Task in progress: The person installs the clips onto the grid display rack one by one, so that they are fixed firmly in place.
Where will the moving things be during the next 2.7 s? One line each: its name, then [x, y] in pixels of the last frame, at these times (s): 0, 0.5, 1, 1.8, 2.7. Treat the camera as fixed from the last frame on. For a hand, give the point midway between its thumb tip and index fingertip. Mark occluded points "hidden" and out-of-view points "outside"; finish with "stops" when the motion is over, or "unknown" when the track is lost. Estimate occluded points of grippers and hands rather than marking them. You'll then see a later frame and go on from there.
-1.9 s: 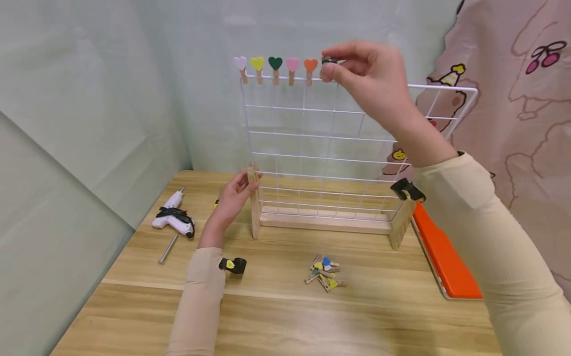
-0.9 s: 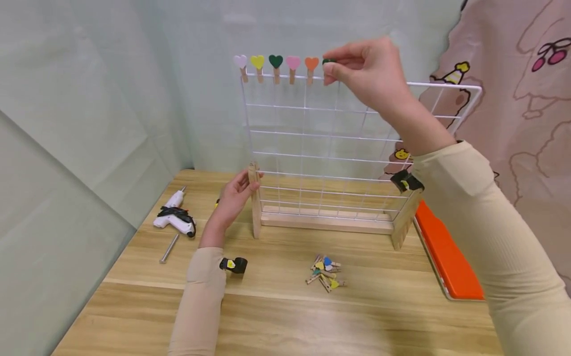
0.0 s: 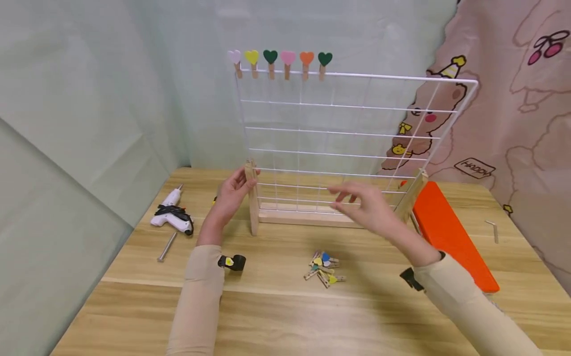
bright yellow heart clip: [335, 279] [335, 279] [334, 281] [351, 215] [352, 52]

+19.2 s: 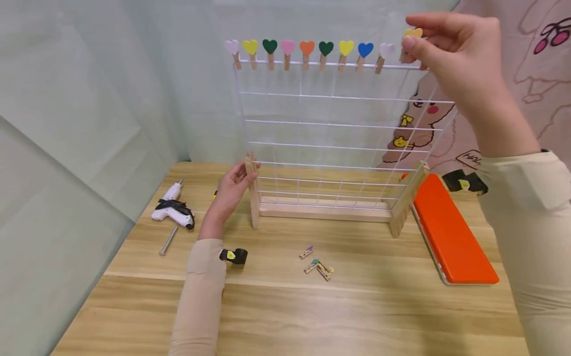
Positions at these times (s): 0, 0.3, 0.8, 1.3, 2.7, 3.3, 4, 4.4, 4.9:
pale yellow heart clip: [410, 41] [410, 49] [409, 47] [400, 55] [404, 56] stops
right hand: [397, 37] [400, 42] [409, 26] [396, 40] [395, 47] [347, 163] [296, 248] [293, 255] [296, 254]

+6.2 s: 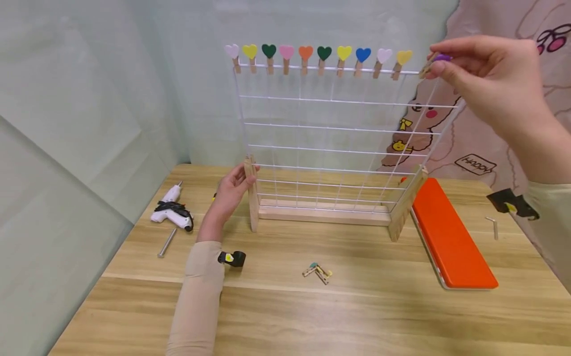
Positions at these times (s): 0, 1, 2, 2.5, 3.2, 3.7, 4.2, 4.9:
purple heart clip: [435, 63] [419, 62] stops
teal heart clip: [311, 268] [311, 268] [311, 268] [311, 268] [311, 268] [307, 268] [310, 262] [368, 185]
right hand: [426, 62] [411, 58] [411, 55] [384, 129] [300, 268] [297, 270] [299, 268] [362, 182]

